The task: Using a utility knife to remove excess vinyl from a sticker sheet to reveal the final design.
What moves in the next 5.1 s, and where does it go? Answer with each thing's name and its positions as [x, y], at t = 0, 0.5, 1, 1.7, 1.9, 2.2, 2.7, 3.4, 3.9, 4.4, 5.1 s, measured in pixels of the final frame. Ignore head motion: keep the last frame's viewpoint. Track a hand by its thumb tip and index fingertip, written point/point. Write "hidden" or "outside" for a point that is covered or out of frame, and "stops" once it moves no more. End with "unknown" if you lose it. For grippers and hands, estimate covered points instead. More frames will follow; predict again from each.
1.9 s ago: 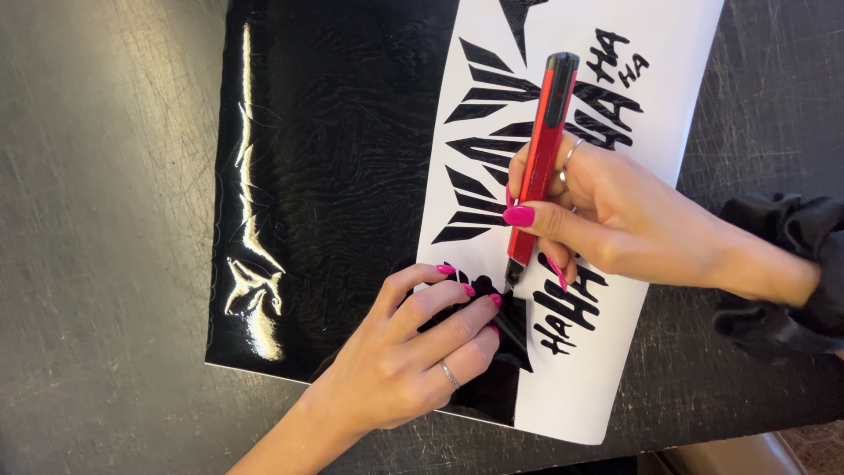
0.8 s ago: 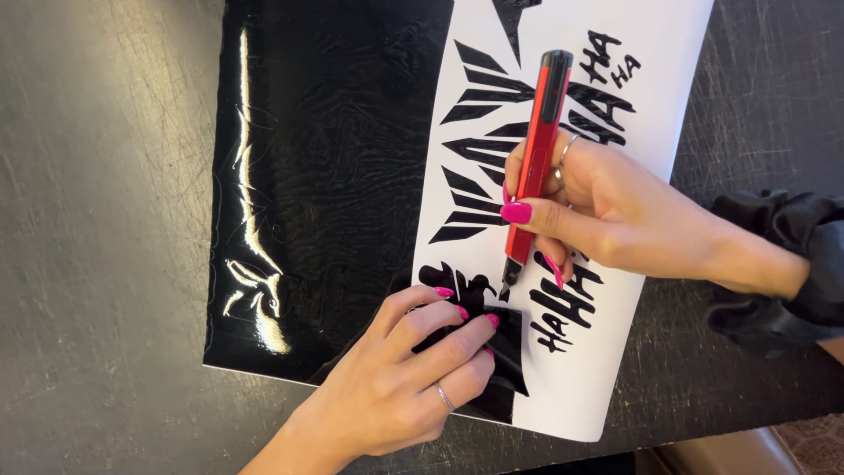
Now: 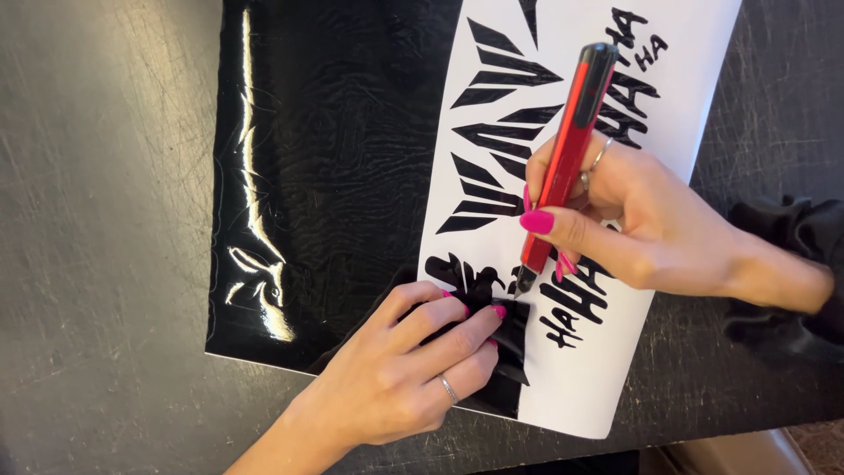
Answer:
red utility knife: [563, 168] [560, 170] [557, 172] [552, 175] [551, 176] [554, 177] [548, 186] [546, 186] [545, 190] stops
excess black vinyl piece: [505, 335] [503, 335] [503, 346] [499, 353] [501, 357] [501, 353] [501, 351] [500, 354] [497, 359] stops
left hand: [469, 355]/[486, 352] [467, 353]/[485, 350] [458, 356]/[481, 361] [456, 358]/[474, 367] [466, 366]/[474, 372] [454, 361]/[472, 370] [449, 359]/[472, 369] [446, 361]/[467, 373] [447, 378]/[460, 384] [448, 379]/[457, 386] [447, 381]/[454, 391]
right hand: [529, 222]/[537, 205] [522, 226]/[531, 209] [525, 223]/[533, 207] [524, 227]/[534, 210] [524, 227]/[534, 210] [523, 228]/[533, 213] [517, 238]/[525, 220] stops

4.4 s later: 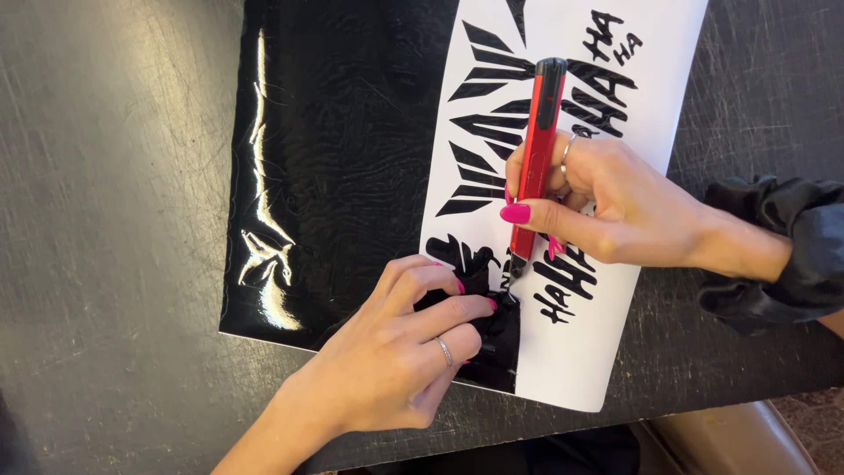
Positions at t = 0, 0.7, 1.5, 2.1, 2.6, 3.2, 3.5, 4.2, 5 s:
red utility knife: [533, 170] [532, 172] [533, 169] [535, 170] [537, 184] [531, 185] [532, 181] [533, 182] [531, 197]
excess black vinyl piece: [494, 326] [494, 329] [494, 326] [494, 328] [489, 332] [479, 352] [478, 350] [478, 353] [472, 356]
left hand: [448, 345]/[456, 350] [447, 347]/[453, 354] [454, 341]/[456, 348] [447, 340]/[454, 352] [441, 352]/[445, 359] [439, 387]/[459, 397] [466, 378]/[454, 389] [463, 381]/[454, 392] [448, 389]/[446, 399]
right hand: [509, 215]/[516, 200] [508, 215]/[515, 200] [508, 213]/[515, 199] [509, 213]/[518, 199] [509, 230]/[517, 221] [506, 232]/[511, 220] [508, 232]/[513, 218] [505, 232]/[514, 218] [503, 245]/[509, 234]

